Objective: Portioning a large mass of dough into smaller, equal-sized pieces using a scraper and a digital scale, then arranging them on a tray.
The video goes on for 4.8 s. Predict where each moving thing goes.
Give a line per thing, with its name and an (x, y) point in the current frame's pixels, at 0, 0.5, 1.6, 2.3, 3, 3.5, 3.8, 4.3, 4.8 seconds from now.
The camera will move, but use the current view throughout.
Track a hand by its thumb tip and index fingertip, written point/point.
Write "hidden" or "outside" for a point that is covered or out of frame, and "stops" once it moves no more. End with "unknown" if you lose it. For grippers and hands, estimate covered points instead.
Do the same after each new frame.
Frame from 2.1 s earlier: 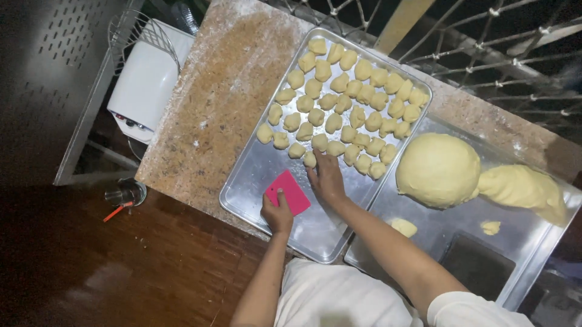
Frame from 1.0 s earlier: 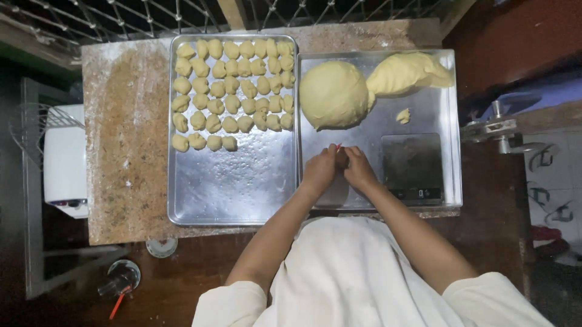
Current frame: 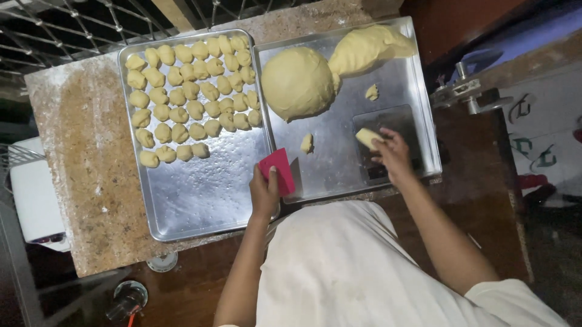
pink plastic dough scraper: (277, 173) (295, 176) hidden (350, 142) (352, 136) (324, 147) (332, 155) (334, 139) (344, 147)
oblong dough portion: (368, 139) (387, 134) (382, 125) (391, 128) stops
small dough sliver: hidden hidden hidden (376, 70) (393, 79) (321, 144) (328, 155) (362, 140) hidden
left hand: (272, 168)/(271, 167) (291, 171)/(289, 169) (424, 129)/(425, 111) (348, 136)/(339, 136) (347, 130)/(345, 130) (322, 142)/(315, 143) (333, 153)/(327, 155) (337, 148)/(325, 132) (343, 140)/(337, 141)
right hand: (374, 141)/(383, 131) (424, 141)/(429, 137) (411, 164)/(411, 165) (376, 93)/(379, 73) (396, 79)/(399, 78) (326, 151)/(320, 145) (331, 154)/(330, 153) (364, 144)/(360, 140) (402, 144)/(403, 114)

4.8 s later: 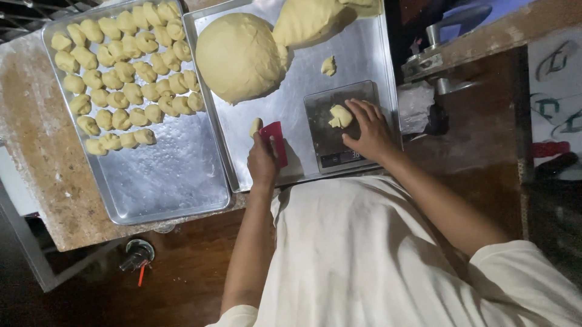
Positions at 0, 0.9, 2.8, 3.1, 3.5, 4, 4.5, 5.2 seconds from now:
pink plastic dough scraper: (274, 144) (278, 154) (233, 201) (192, 211) (162, 182) (163, 178) (157, 178) (164, 175)
oblong dough portion: (340, 116) (340, 117) hidden hidden (249, 130) (169, 132) stops
left hand: (272, 136)/(267, 136) (277, 149)/(272, 148) (224, 204)/(223, 198) (175, 212)/(179, 205) (150, 185)/(152, 184) (152, 179)/(154, 179) (149, 177)/(150, 178) (155, 173)/(154, 174)
right hand: (346, 137)/(347, 103) (349, 130)/(336, 129) unknown

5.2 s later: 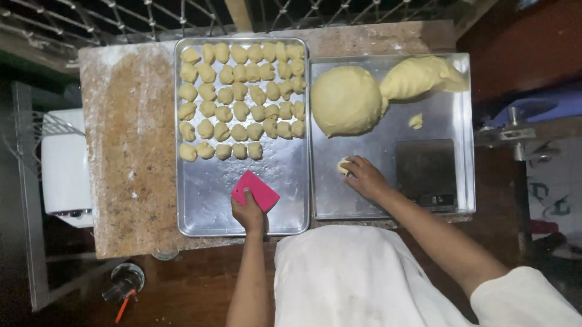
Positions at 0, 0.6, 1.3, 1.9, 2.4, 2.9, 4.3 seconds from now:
pink plastic dough scraper: (256, 192) (258, 192) (275, 201) (310, 187) (379, 175) (407, 136) (393, 142)
dough offcut lump: (345, 166) (358, 172) (406, 123) (432, 165) (431, 166) hidden (443, 163)
left hand: (250, 188)/(244, 189) (254, 190)/(248, 191) (275, 194)/(266, 196) (306, 184)/(297, 184) (375, 170)/(367, 166) (406, 132)/(401, 133) (385, 151)/(385, 142)
right hand: (345, 179)/(342, 166) (367, 182)/(364, 177) (415, 126)/(418, 117) (447, 178)/(450, 155) (402, 118)/(402, 105) (387, 113)/(387, 114) (447, 165)/(450, 140)

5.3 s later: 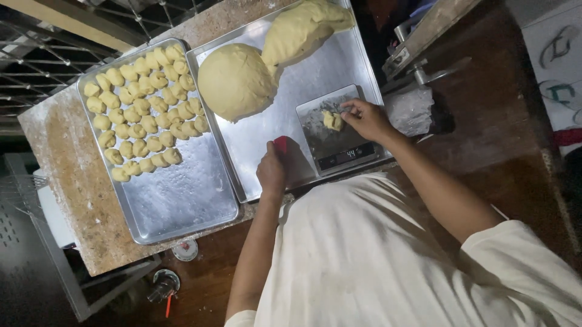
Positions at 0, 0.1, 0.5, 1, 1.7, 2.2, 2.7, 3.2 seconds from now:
pink plastic dough scraper: (280, 145) (280, 146) (340, 127) (318, 131) (277, 160) (278, 156) (333, 124) (333, 122)
dough offcut lump: (332, 120) (332, 121) (329, 117) (333, 122) (333, 122) (333, 122) (327, 116) (322, 114)
tiny dough bit: hidden hidden hidden (353, 119) (321, 62) (332, 70) stops
left hand: (274, 157)/(272, 146) (275, 157)/(273, 146) (332, 138)/(330, 130) (318, 137)/(314, 127) (272, 155)/(273, 157) (274, 150)/(276, 153) (328, 140)/(325, 127) (330, 130)/(326, 118)
right hand: (345, 116)/(343, 107) (343, 120)/(343, 111) (346, 132)/(345, 128) (351, 124)/(354, 121) (326, 71)/(324, 59) (337, 75)/(337, 57) (350, 124)/(344, 119) (350, 125)/(348, 126)

